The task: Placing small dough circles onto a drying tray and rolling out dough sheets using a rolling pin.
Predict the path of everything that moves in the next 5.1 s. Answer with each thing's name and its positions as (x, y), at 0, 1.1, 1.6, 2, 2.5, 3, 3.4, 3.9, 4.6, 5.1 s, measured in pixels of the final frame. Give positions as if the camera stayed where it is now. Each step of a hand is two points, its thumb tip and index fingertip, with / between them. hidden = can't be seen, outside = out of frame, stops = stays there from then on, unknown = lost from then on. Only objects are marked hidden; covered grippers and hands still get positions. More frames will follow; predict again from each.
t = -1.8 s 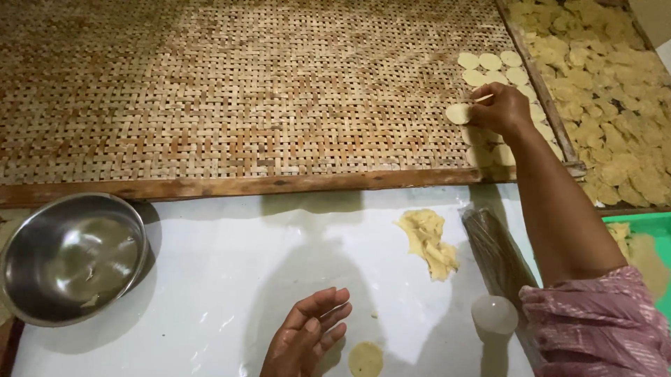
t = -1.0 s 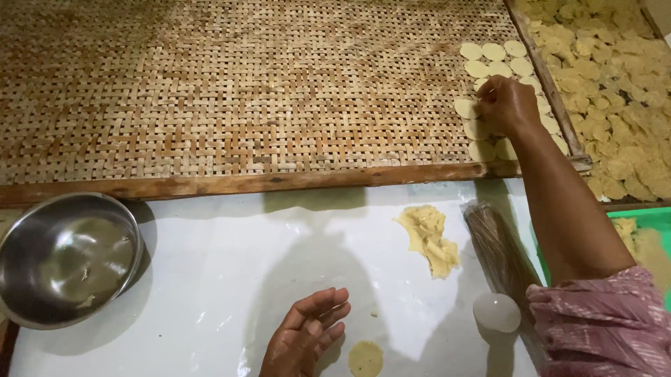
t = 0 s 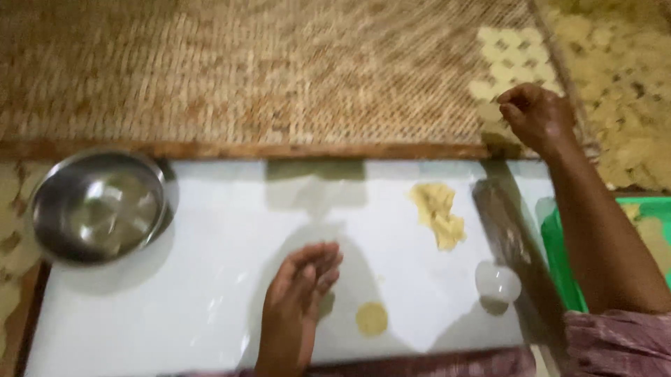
small dough circle: (371, 318) (355, 321) (372, 310) (368, 304) (357, 278) (441, 178) (465, 67) (478, 72) (482, 74) (483, 75)
left hand: (311, 269)/(323, 248) (290, 293)/(303, 261) (364, 292)/(376, 268) (345, 287)/(367, 268) (329, 284)/(347, 258) (324, 280)/(346, 256) (315, 275)/(334, 257) (319, 280)/(334, 261) (319, 280)/(334, 262) (324, 297)/(333, 269)
right hand: (507, 109)/(508, 104) (366, 331)/(364, 321) (390, 299)/(381, 292) (399, 267)/(382, 254) (378, 276)/(379, 240) (457, 179)/(449, 151) (479, 66)/(481, 49) (490, 73)/(495, 62) (494, 78)/(499, 68) (500, 72)/(497, 66)

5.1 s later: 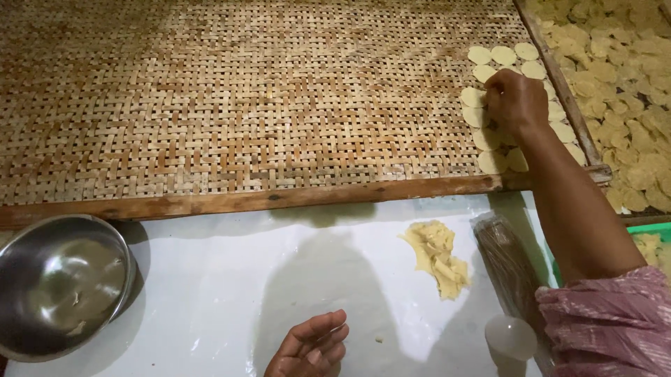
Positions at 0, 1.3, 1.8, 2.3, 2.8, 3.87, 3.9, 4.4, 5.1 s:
small dough circle: (474, 97) (470, 114) stops
piece of yellow dough: (437, 257) (430, 260) (424, 251) (416, 251) (422, 246) (420, 254) (423, 253) (371, 342) (364, 348)
left hand: (319, 358)/(327, 324) outside/(308, 363) outside/(316, 355) outside/(321, 364) outside/(319, 364) outside/(324, 369) outside/(324, 369) outside/(322, 362) outside/(323, 357)
right hand: (492, 94)/(488, 88) (468, 294)/(459, 288) (444, 291)/(442, 271) (427, 262)/(427, 273) (469, 232)/(454, 209) (441, 262)/(431, 229) (432, 267)/(426, 226) outside/(351, 344) outside/(490, 338)

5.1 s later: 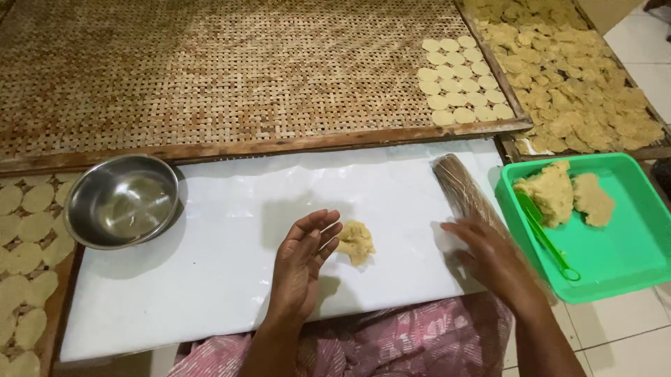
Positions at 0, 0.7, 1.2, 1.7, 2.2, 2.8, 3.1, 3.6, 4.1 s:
plastic-wrapped wooden rolling pin: (486, 220) (482, 225) (479, 228) (376, 248) (372, 242) (376, 255) (378, 269) (379, 296) (381, 299)
left hand: (319, 234)/(325, 216) (312, 230)/(321, 212) (311, 235)/(317, 217) (343, 211)/(332, 181) (336, 218)/(328, 188) (341, 247)/(328, 220) (347, 268)/(333, 240) (351, 310)/(340, 276) (331, 325)/(331, 290)
right hand: (453, 258)/(444, 225) (437, 174)/(442, 152) (487, 268)/(505, 229) (394, 264)/(372, 229) (372, 229)/(366, 206) (381, 238)/(374, 217) (390, 258)/(385, 232) (398, 300)/(395, 262) (436, 311)/(432, 277)

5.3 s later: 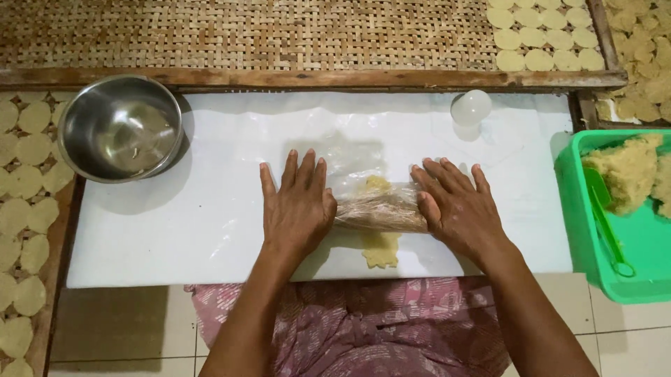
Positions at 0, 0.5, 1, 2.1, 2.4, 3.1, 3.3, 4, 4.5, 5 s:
plastic-wrapped wooden rolling pin: (382, 209) (380, 222) (382, 248) (378, 209) (382, 208) (382, 211) (385, 212) (399, 238) (400, 259) (400, 204)
left hand: (327, 191)/(320, 164) (325, 213)/(316, 184) (329, 245)/(321, 213) (332, 230)/(321, 208) (365, 247)/(332, 201) (350, 211)/(324, 184) (352, 219)/(328, 189) (364, 248)/(350, 212) (363, 286)/(357, 245) (370, 161)/(365, 121)
right hand: (421, 193)/(417, 172) (426, 205)/(421, 181) (436, 235)/(433, 202) (417, 209)/(410, 172) (408, 216)/(414, 172) (386, 170)/(382, 140) (401, 171)/(390, 144) (439, 210)/(427, 180) (448, 256)/(451, 218) (443, 175)/(443, 148)

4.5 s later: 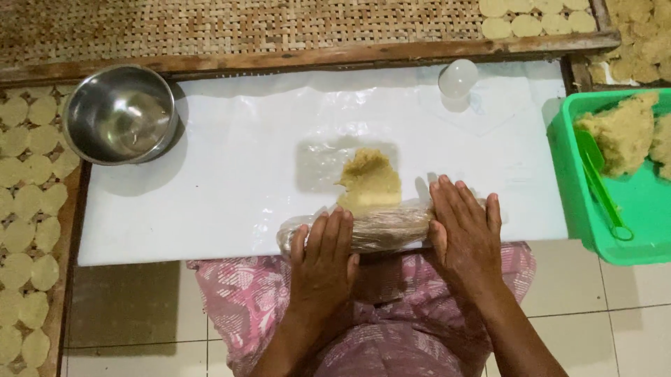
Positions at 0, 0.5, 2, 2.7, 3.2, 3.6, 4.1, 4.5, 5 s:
piece of yellow dough: (370, 188) (370, 188) (370, 188) (368, 221) (365, 213) (372, 175) stops
plastic-wrapped wooden rolling pin: (389, 227) (388, 175) (377, 231) (384, 193) (370, 177) (391, 206) (388, 218) (385, 212) (387, 171)
left hand: (355, 255)/(345, 213) (357, 134)/(349, 96) (340, 243)/(324, 211) (321, 229)/(314, 187) (306, 226)/(294, 181) (319, 240)/(313, 194) (321, 209)/(328, 194) (341, 231)/(328, 198) (335, 147)/(332, 112)
right hand: (435, 222)/(436, 185) (429, 144)/(429, 119) (420, 234)/(423, 196) (380, 257)/(382, 240) (391, 211)/(412, 224) (471, 217)/(464, 194) (469, 258)/(448, 213) (431, 239)/(435, 202) (422, 139)/(417, 123)

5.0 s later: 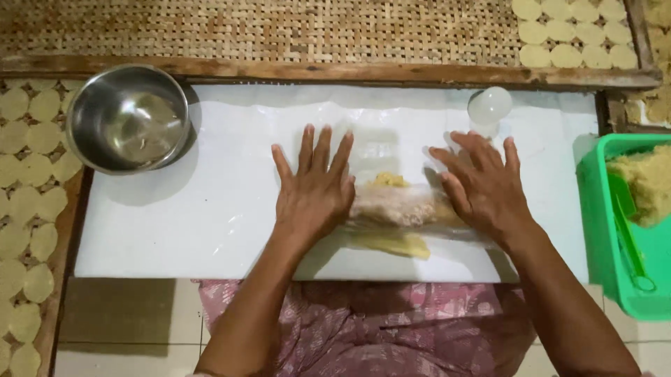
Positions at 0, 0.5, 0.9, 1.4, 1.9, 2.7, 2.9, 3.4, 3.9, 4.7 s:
plastic-wrapped wooden rolling pin: (403, 207) (399, 223) (396, 231) (394, 240) (391, 246) (389, 205) (391, 193) (393, 175) (395, 166) (391, 172)
left hand: (348, 178)/(347, 138) (344, 210)/(333, 184) (343, 223)/(332, 197) (345, 236)/(334, 206) (354, 262)/(342, 205) (361, 203)/(343, 152) (357, 177)/(343, 132) (349, 142)/(349, 103) (346, 127)/(344, 78) (347, 144)/(341, 89)
right hand: (443, 176)/(437, 155) (450, 195)/(434, 171) (454, 207)/(438, 177) (461, 226)/(448, 188) (440, 259)/(441, 214) (421, 198)/(425, 163) (428, 176)/(425, 144) (432, 143)/(425, 114) (433, 131)/(428, 100) (423, 152)/(422, 116)

